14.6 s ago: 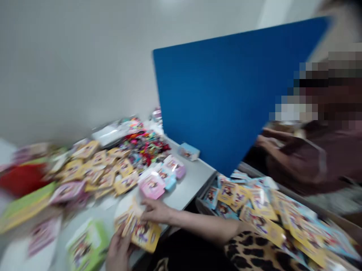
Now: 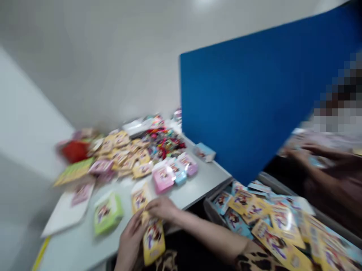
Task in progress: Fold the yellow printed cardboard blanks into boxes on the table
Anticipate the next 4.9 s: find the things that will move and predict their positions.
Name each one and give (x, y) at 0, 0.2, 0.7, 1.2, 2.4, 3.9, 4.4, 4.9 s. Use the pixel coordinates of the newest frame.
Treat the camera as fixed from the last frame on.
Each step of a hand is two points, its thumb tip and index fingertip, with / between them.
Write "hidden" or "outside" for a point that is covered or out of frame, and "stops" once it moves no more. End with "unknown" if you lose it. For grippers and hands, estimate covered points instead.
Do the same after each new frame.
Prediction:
yellow printed cardboard box: (153, 240) (149, 240) (144, 240) (141, 233) (138, 235) (128, 243) (108, 137) (121, 136)
right hand: (150, 212)/(145, 213) (149, 213)/(143, 215) (146, 216)/(142, 222) (146, 212)/(139, 215) (141, 217)/(141, 216) (131, 224)/(133, 226) (116, 161)/(117, 160) (151, 207)/(147, 210)

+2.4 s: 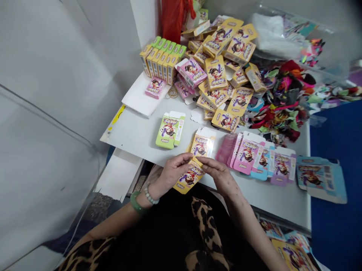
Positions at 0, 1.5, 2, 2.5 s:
yellow printed cardboard box: (189, 176) (180, 176) outside (301, 4)
left hand: (193, 166)/(194, 157) (184, 157)/(180, 158) (186, 161)/(185, 159) (190, 160)/(185, 152)
right hand: (200, 166)/(196, 160) (189, 163)/(184, 160) (244, 72)/(238, 70) (214, 166)/(207, 163)

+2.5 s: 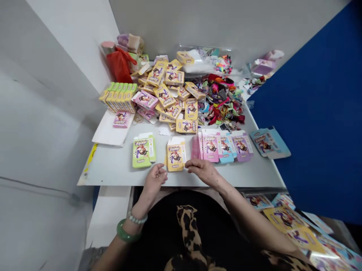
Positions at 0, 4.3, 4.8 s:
clear plastic bag of yellow and blue boxes: (300, 230) (283, 264) outside
right hand: (189, 169)/(183, 169) (344, 236)/(346, 247) outside

